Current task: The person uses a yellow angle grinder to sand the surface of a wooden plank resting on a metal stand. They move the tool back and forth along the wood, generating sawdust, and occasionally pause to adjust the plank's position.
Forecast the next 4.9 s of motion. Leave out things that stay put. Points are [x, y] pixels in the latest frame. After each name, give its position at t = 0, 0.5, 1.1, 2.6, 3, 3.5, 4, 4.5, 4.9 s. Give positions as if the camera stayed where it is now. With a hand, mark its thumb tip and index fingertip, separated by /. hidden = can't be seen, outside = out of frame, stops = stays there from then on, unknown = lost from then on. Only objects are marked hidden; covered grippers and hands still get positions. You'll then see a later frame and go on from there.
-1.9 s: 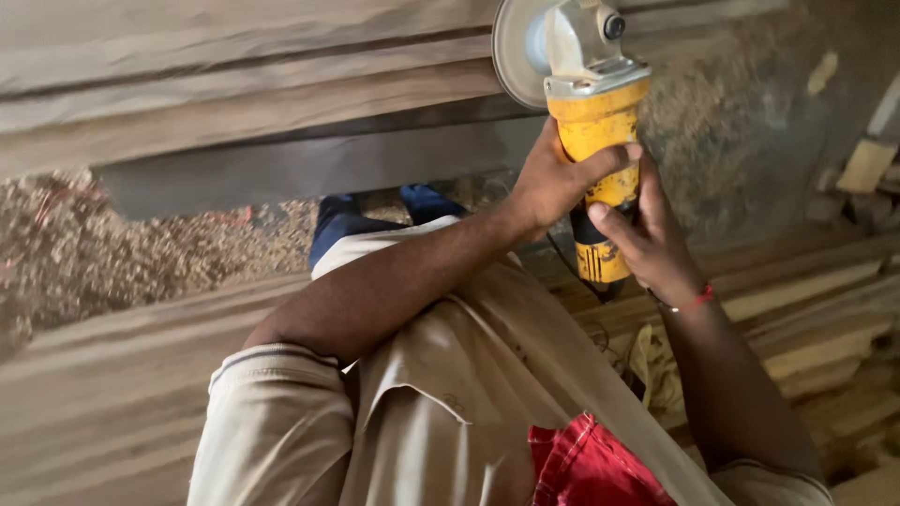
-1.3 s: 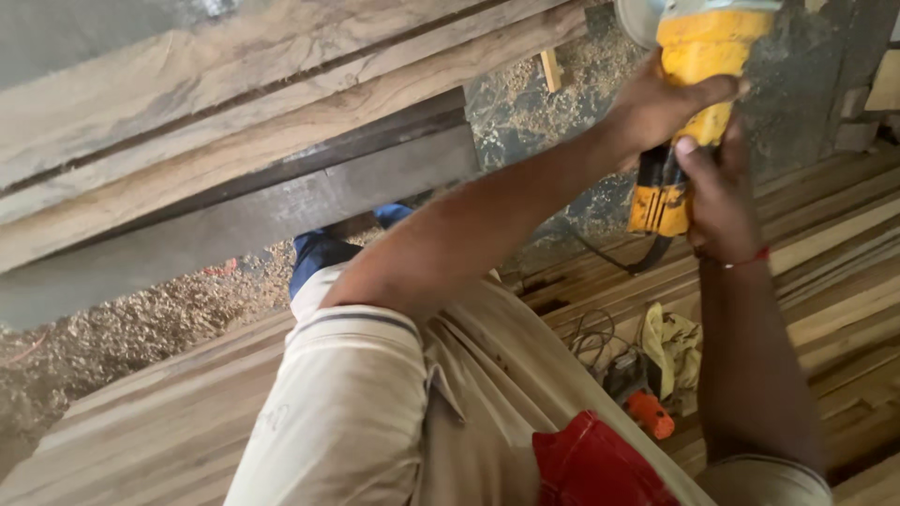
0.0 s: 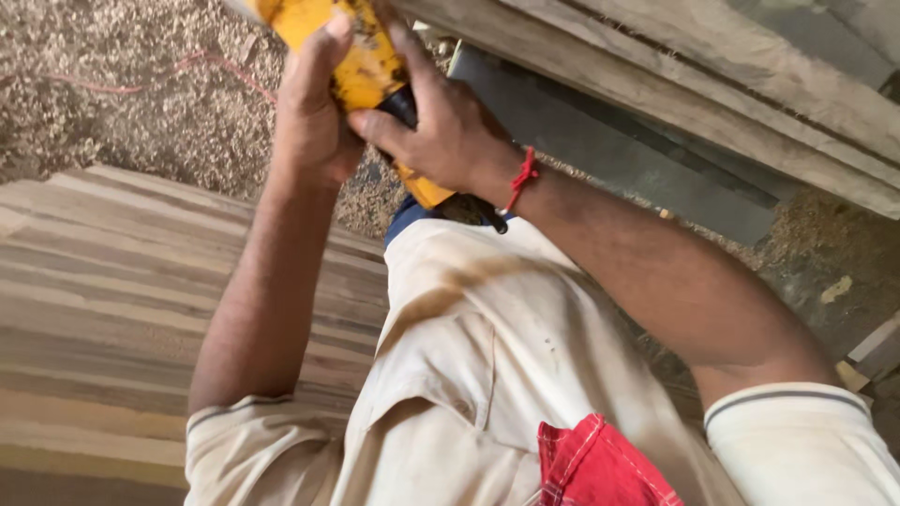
yellow angle grinder: [345, 49] [654, 157] outside [446, 44] [554, 98] [793, 208] outside [864, 272] [645, 190]
left hand: [337, 30]/[362, 6] [681, 186]/[674, 150] outside [446, 31]/outside [577, 117]/[552, 80] [824, 243]/[794, 193] outside [899, 299]/[858, 266] [667, 206]/[662, 174]
right hand: [362, 125]/[390, 5] [639, 244]/[691, 162] outside [468, 115]/[471, 25] [551, 189]/[588, 97] [760, 278]/[802, 218] outside [828, 330]/[876, 284] [634, 269]/[675, 191]

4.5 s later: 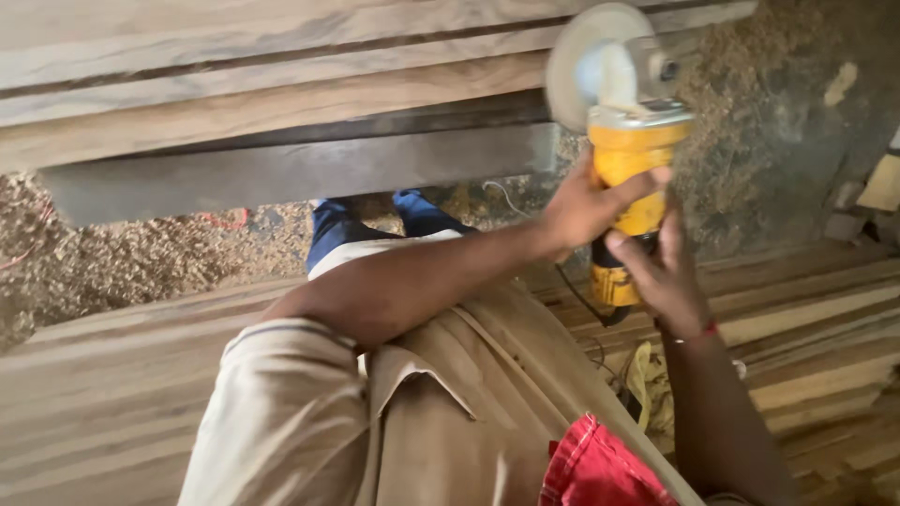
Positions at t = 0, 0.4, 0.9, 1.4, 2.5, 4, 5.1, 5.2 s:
yellow angle grinder: [631, 162] [315, 172] outside [288, 171] [736, 147] [30, 228] [573, 173] [636, 166]
left hand: [659, 180]/[640, 154] [328, 184]/[339, 148] outside [300, 190]/[311, 149] [767, 172]/[727, 145] [27, 236]/[51, 198] [601, 192]/[584, 157] [663, 188]/[640, 159]
right hand: [615, 235]/[649, 169] [336, 256]/[346, 162] outside [313, 262]/[315, 172] [718, 220]/[744, 162] [90, 290]/[71, 184] [575, 242]/[604, 170] [632, 234]/[656, 167]

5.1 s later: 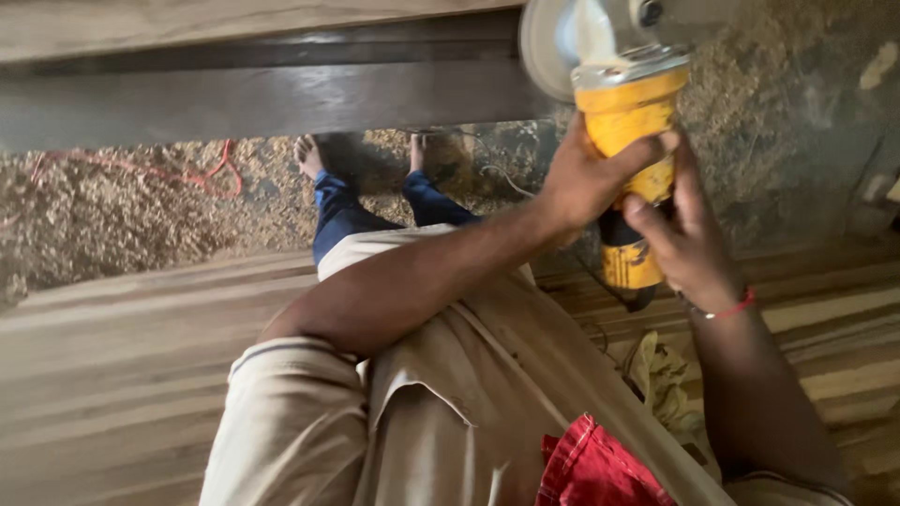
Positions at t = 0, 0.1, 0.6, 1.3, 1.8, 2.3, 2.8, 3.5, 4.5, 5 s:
yellow angle grinder: [629, 124] [698, 118] [680, 125] [19, 189] [11, 210] [386, 186] [678, 148] [603, 178] [21, 238] [306, 209]
left hand: [662, 143]/[638, 109] [731, 141]/[700, 113] [712, 152]/[689, 120] [5, 192]/[33, 151] [13, 223]/[41, 182] [414, 202]/[409, 161] [711, 178]/[685, 142] [627, 198]/[609, 159] [5, 239]/[28, 200] [330, 229]/[327, 192]
right hand: [630, 201]/[665, 120] [694, 193]/[722, 119] [677, 201]/[709, 131] [87, 252]/[32, 147] [94, 278]/[45, 172] [394, 263]/[414, 161] [676, 225]/[712, 151] [607, 245]/[633, 171] [91, 281]/[48, 186] [341, 277]/[336, 192]

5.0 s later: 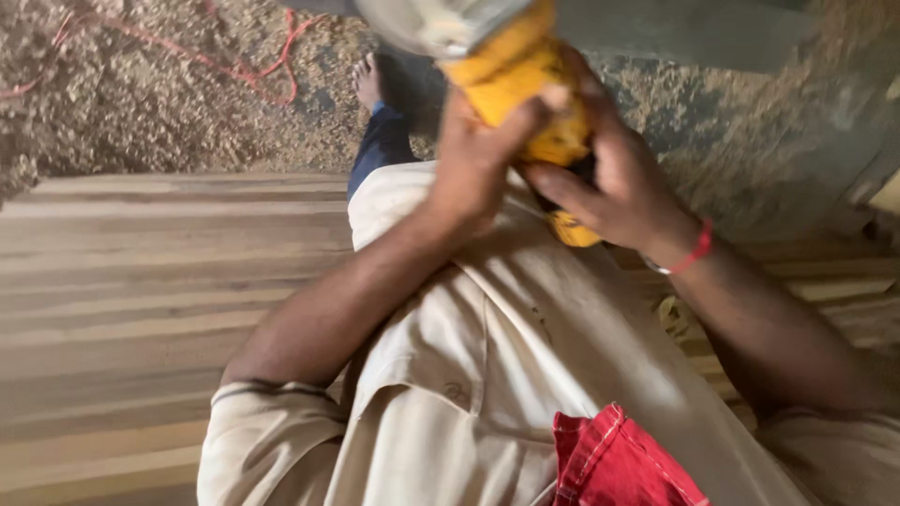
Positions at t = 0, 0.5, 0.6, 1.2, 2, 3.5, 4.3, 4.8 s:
yellow angle grinder: [513, 77] [896, 153] outside [874, 144] [415, 9] [356, 31] [690, 66] outside
left hand: [549, 105]/[536, 60] outside/[890, 152] outside outside/[899, 127] outside [396, 46]/outside [737, 90]/[714, 35] outside
right hand: [532, 172]/[566, 58] [877, 223]/outside outside [844, 223]/[895, 155] [471, 89]/[456, 19] [421, 170]/outside [656, 189]/[776, 14] [867, 206]/outside

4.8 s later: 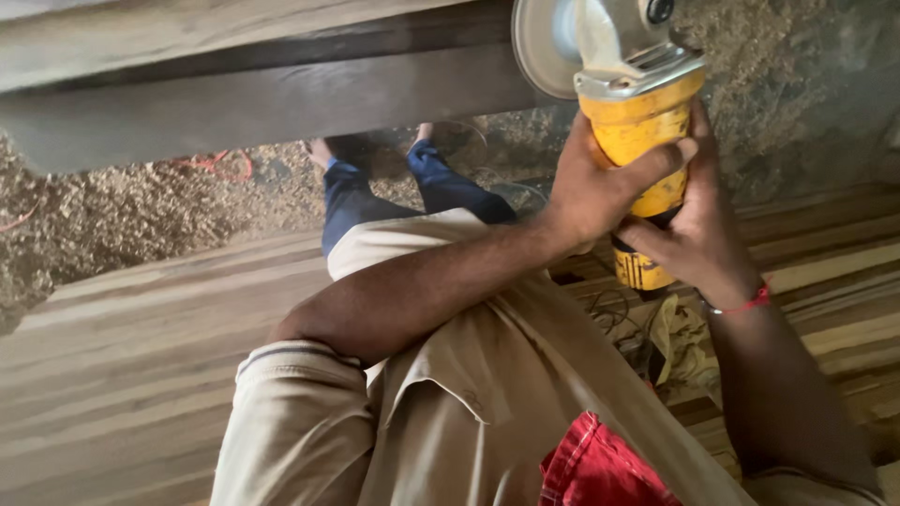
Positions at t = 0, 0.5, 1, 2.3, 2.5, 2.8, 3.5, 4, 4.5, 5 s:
yellow angle grinder: [641, 129] [823, 109] [573, 140] [452, 133] [315, 157] [152, 159] [134, 139] [513, 118] [740, 126] [863, 108]
left hand: [676, 153]/[655, 111] [858, 143]/[816, 103] [606, 168]/[610, 119] [485, 156]/[468, 103] [342, 168]/[326, 115] [166, 172]/[173, 127] [159, 152]/[161, 110] [545, 139]/[537, 100] [771, 151]/[753, 117] [899, 130]/[856, 97]
right hand: [611, 219]/[686, 96] [762, 192]/[863, 102] [568, 226]/[606, 125] [464, 227]/[487, 91] [347, 241]/[334, 97] [233, 245]/[169, 97] [229, 229]/[144, 80] [514, 211]/[546, 84] [706, 199]/[785, 97] [817, 170]/[881, 106]

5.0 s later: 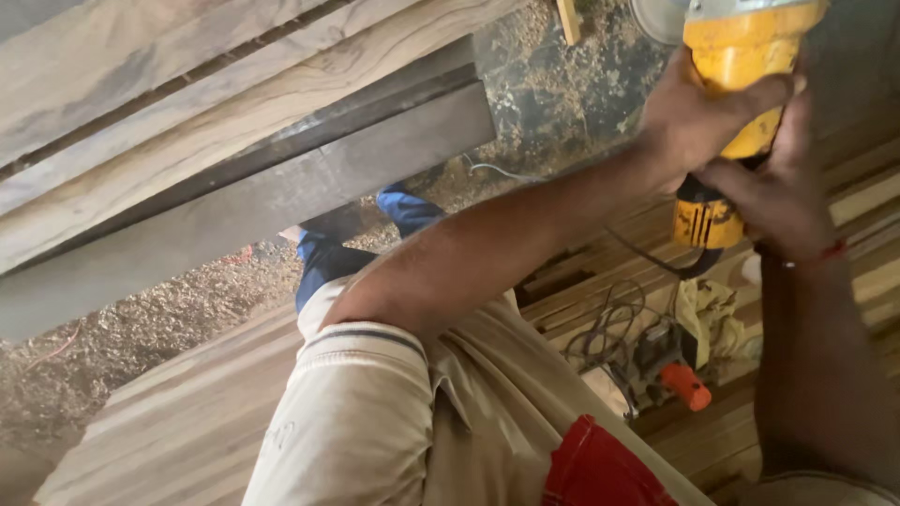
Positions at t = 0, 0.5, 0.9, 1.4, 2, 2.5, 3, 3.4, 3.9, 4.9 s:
yellow angle grinder: [741, 67] [383, 217] [75, 340] outside [323, 260] [696, 142] [734, 123] [349, 260] [1, 403] [220, 439]
left hand: [790, 85]/[746, 46] [411, 242]/[397, 194] [88, 355]/[91, 310] outside [352, 280]/[345, 229] [742, 173]/[718, 120] [776, 154]/[737, 110] [374, 285]/[359, 235] [2, 420]/[14, 367] [254, 443]/[233, 389]
right hand: [701, 159]/[756, 63] [412, 297]/[388, 199] [161, 394]/[65, 295] [30, 427]/outside [357, 332]/[310, 238] [662, 231]/[724, 117] [685, 212]/[736, 131] [394, 331]/[367, 228] [118, 422]/outside outside

